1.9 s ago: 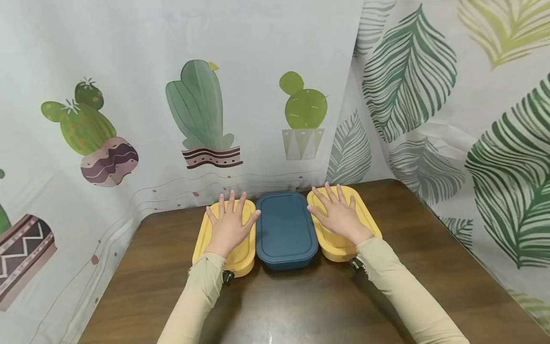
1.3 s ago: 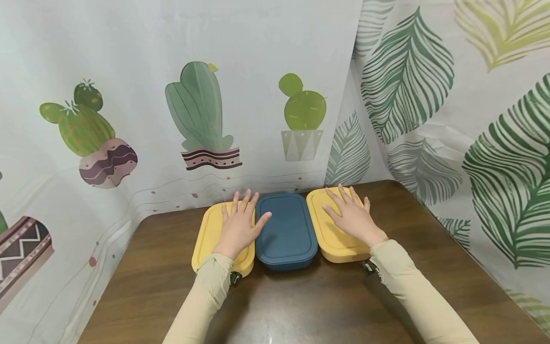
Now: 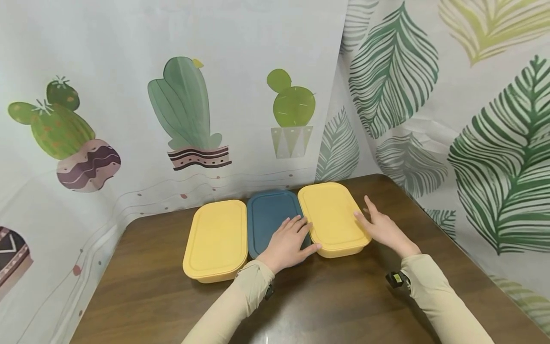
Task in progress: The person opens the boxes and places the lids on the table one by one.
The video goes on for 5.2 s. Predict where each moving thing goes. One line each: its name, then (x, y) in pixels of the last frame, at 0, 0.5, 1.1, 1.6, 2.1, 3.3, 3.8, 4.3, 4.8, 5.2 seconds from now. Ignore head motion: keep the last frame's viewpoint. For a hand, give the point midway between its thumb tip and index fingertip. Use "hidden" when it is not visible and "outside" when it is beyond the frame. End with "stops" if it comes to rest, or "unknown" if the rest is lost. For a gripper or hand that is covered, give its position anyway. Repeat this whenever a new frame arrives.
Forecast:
left hand: (318, 235) (318, 236) (326, 242) (335, 248) (331, 238) (326, 237) (324, 237) (310, 223) (312, 227) (317, 232)
right hand: (363, 205) (360, 213) (365, 213) (368, 212) (371, 211) (372, 214) (364, 208) (372, 208) (371, 210) (374, 206)

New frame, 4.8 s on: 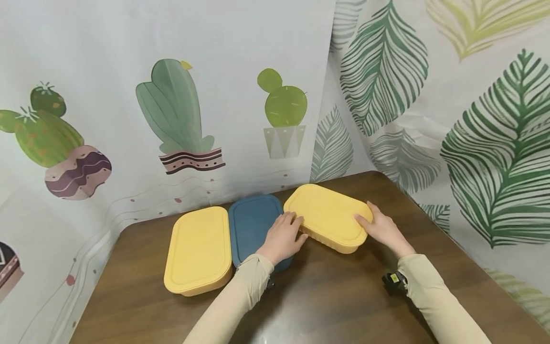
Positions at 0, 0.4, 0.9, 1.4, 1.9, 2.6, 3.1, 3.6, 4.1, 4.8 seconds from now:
yellow plastic box: (328, 226) (330, 226) (331, 226) (333, 226) (340, 220) (346, 211) stops
yellow plastic lid: (327, 214) (330, 215) (331, 215) (333, 214) (341, 208) (345, 199) stops
left hand: (307, 227) (312, 232) (302, 224) (304, 228) (315, 229) (329, 226) (333, 223) (328, 214) (320, 215) (321, 216)
right hand: (366, 208) (368, 204) (373, 209) (373, 210) (378, 200) (381, 190) (383, 188) unknown

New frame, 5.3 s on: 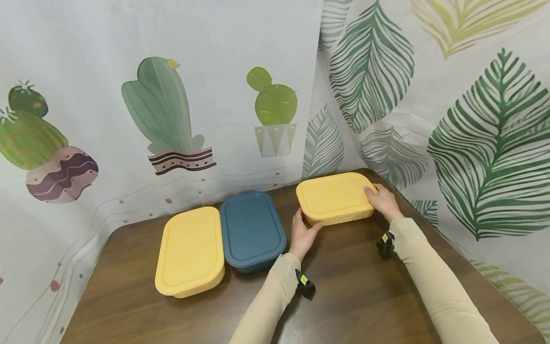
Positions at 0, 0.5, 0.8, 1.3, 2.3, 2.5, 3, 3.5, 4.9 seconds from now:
right hand: (373, 185) (372, 182) (367, 183) (351, 189) (332, 214) (332, 214) (332, 211) (329, 208) (326, 206)

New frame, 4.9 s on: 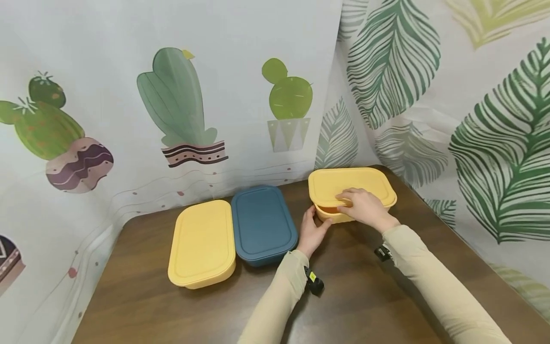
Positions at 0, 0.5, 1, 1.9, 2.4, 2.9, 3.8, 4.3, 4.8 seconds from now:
yellow plastic lid: (352, 188) (352, 186) (351, 186) (352, 184) (353, 183) (353, 178) (362, 166) (365, 161) (375, 161)
right hand: (340, 203) (341, 201) (340, 200) (342, 195) (343, 190) (348, 182) (363, 164) (378, 156) (395, 151)

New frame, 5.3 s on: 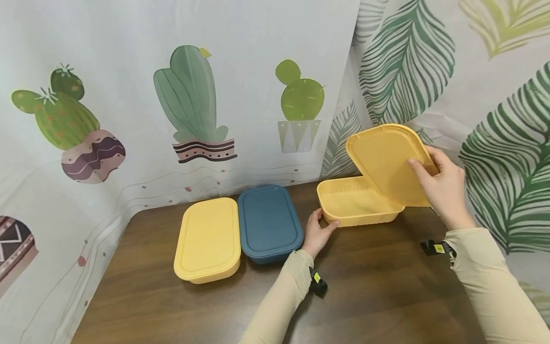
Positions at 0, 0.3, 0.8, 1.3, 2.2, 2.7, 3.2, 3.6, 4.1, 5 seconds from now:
yellow plastic box: (360, 202) (358, 201) (358, 203) (359, 202) (358, 200) (357, 200) (356, 196) (355, 194) (354, 192) (358, 189)
yellow plastic lid: (393, 165) (399, 166) (403, 170) (410, 176) (413, 192) (413, 198) (410, 210) (408, 220) (405, 228) (405, 238)
left hand: (333, 214) (332, 213) (332, 209) (334, 207) (336, 206) (336, 205) (335, 202) (334, 200) stops
right hand: (417, 153) (423, 154) (428, 158) (434, 163) (435, 173) (435, 176) (427, 192) (422, 197) (418, 202) unknown

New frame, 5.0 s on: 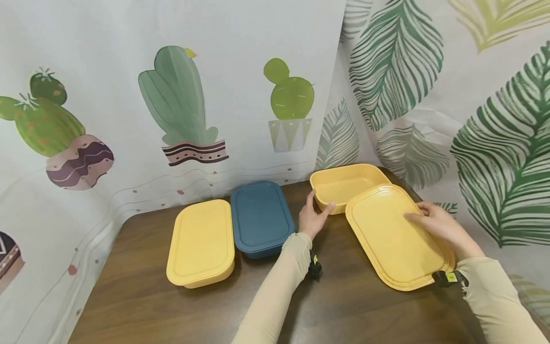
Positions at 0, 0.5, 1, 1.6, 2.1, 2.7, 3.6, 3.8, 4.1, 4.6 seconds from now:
yellow plastic lid: (399, 235) (400, 240) (400, 244) (402, 248) (400, 249) (398, 250) stops
left hand: (326, 196) (325, 195) (325, 195) (325, 195) (325, 195) (323, 197) (326, 206) (328, 214) (328, 226) (320, 241)

